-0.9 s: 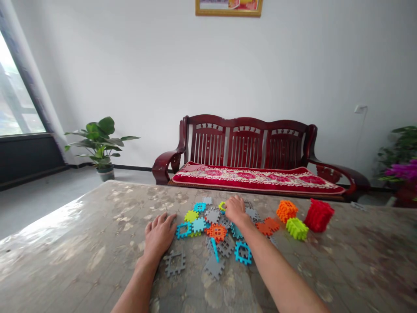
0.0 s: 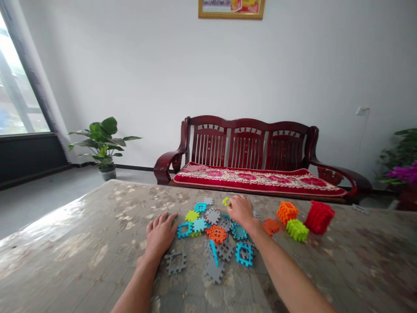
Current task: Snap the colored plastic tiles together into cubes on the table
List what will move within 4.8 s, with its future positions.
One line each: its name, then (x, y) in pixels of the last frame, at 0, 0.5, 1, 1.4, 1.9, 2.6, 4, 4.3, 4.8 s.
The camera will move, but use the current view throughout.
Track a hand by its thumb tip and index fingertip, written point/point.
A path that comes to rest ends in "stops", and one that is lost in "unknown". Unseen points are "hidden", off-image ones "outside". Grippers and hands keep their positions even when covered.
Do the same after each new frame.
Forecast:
lime green frame tile: (226, 202) (261, 223) (259, 223) (266, 217) (297, 222) (297, 224) hidden hidden hidden
solid light blue tile: (200, 224) (200, 224) (200, 224) (200, 224) (200, 224) (200, 224) (199, 225) (209, 220) hidden
right hand: (231, 207)/(230, 207) (263, 227)/(262, 224) (262, 228)/(264, 216) (269, 224)/(273, 213) (300, 228)/(311, 218) (299, 229)/(313, 218) (199, 232)/(196, 216) (210, 228)/(208, 216) (196, 234)/(196, 232)

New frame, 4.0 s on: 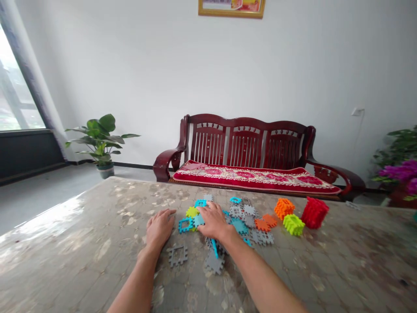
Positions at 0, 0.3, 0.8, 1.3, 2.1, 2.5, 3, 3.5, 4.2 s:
lime green frame tile: (196, 227) (196, 227) (196, 226) (218, 208) (257, 220) (273, 209) (296, 216) (293, 218) hidden
solid light blue tile: (199, 220) (209, 216) hidden hidden (221, 216) stops
right hand: (199, 226)/(197, 212) (210, 223)/(208, 212) (196, 228)/(197, 227) (222, 207)/(220, 210) (257, 224)/(260, 213) (273, 216)/(278, 205) (296, 219)/(304, 211) (292, 222)/(303, 211) (249, 215)/(246, 209)

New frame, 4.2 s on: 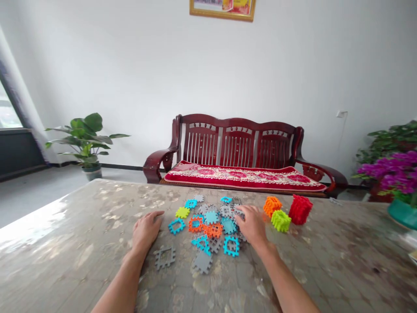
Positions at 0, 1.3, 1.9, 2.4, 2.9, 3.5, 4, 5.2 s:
solid lime green tile: (182, 212) (190, 211) (282, 208) (279, 215) (279, 215) (279, 215) (279, 215) hidden
right hand: (238, 214)/(235, 208) (192, 218)/(193, 204) (284, 211)/(291, 202) (279, 217)/(291, 206) (292, 217)/(301, 214) (293, 220)/(314, 215) (292, 218)/(307, 213) (288, 229)/(300, 216)

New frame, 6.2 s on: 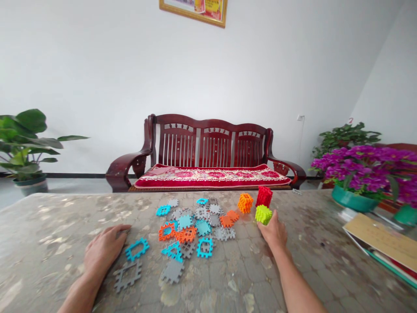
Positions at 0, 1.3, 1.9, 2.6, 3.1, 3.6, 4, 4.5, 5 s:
lime green tile stack: (263, 215) (272, 214) stops
solid light blue tile: (185, 221) (185, 221) (185, 221) (185, 221) (166, 227) (148, 228) stops
solid gray tile: hidden (214, 209) (214, 209) (214, 209) (214, 209) (209, 213) (205, 217) (205, 213) (205, 213)
blue triangle tile: (173, 251) (173, 251) (173, 251) (173, 251) (161, 261) (149, 272) stops
orange lattice tile: (186, 235) (186, 235) (186, 235) (186, 235) (168, 240) (159, 245) stops
solid orange tile: (226, 221) hidden (228, 224) hidden hidden (186, 240) stops
right hand: (261, 221)/(275, 211) (227, 225)/(222, 220) (244, 224)/(234, 211) (215, 224)/(212, 215) (176, 241)/(175, 226) (205, 205)/(205, 198) (208, 206)/(205, 203) (224, 209)/(221, 203) (217, 226)/(214, 224)

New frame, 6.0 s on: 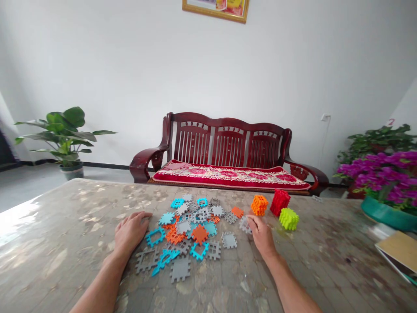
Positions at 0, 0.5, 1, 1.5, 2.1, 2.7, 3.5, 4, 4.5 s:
blue rectangular frame tile: (156, 237) (156, 237) (156, 237) (156, 237) (156, 237) (156, 237) (156, 237) (156, 237) (164, 239)
gray lattice tile: (246, 224) (255, 226) (260, 225) (262, 224) (266, 226) (266, 226) hidden hidden hidden
solid gray tile: (229, 240) (229, 240) (229, 240) (229, 240) (229, 236) (241, 233) (258, 220) (263, 223) (264, 226)
left hand: (145, 220)/(150, 215) (145, 220)/(150, 215) (145, 220)/(150, 215) (145, 220)/(150, 215) (145, 221)/(151, 216) (145, 221)/(150, 215) (148, 221)/(153, 215) (155, 211)/(156, 206) (181, 214)/(184, 206)
right hand: (249, 220)/(245, 219) (256, 220)/(261, 215) (259, 226)/(262, 214) (258, 224)/(260, 215) (231, 241)/(228, 237) (247, 223)/(244, 219) (255, 223)/(261, 211) (259, 222)/(266, 213) (231, 216)/(231, 208)

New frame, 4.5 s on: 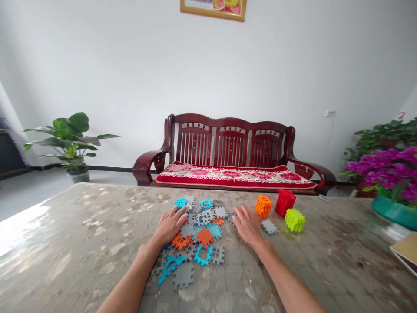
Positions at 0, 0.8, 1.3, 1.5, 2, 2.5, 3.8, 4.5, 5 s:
blue rectangular frame tile: (167, 242) (179, 244) (181, 243) (181, 240) (182, 235) hidden (181, 231) stops
solid gray tile: (221, 212) (221, 212) (221, 212) (221, 212) (221, 212) (242, 219) (264, 216) (273, 225) (273, 226)
solid gray tile: (183, 275) (183, 275) (183, 275) (195, 290) hidden hidden hidden hidden hidden
blue triangle tile: (171, 266) (171, 266) (171, 266) (184, 274) (210, 257) (201, 249) stops
blue arch frame tile: (203, 254) (203, 254) (203, 254) (203, 254) (226, 246) (223, 243) stops
orange lattice tile: (182, 241) (208, 229) stops
left hand: (183, 217)/(187, 208) (200, 199)/(202, 197) (181, 265)/(186, 220) (182, 308)/(190, 243) (212, 268)/(213, 229) (196, 220)/(194, 208) (168, 221)/(168, 214) stops
right hand: (234, 218)/(234, 209) (238, 216)/(237, 210) (239, 215)/(239, 209) (238, 216)/(238, 210) (237, 217)/(234, 212) (244, 215)/(238, 209) (259, 217)/(267, 208) (267, 227)/(277, 215) (268, 229)/(277, 218)

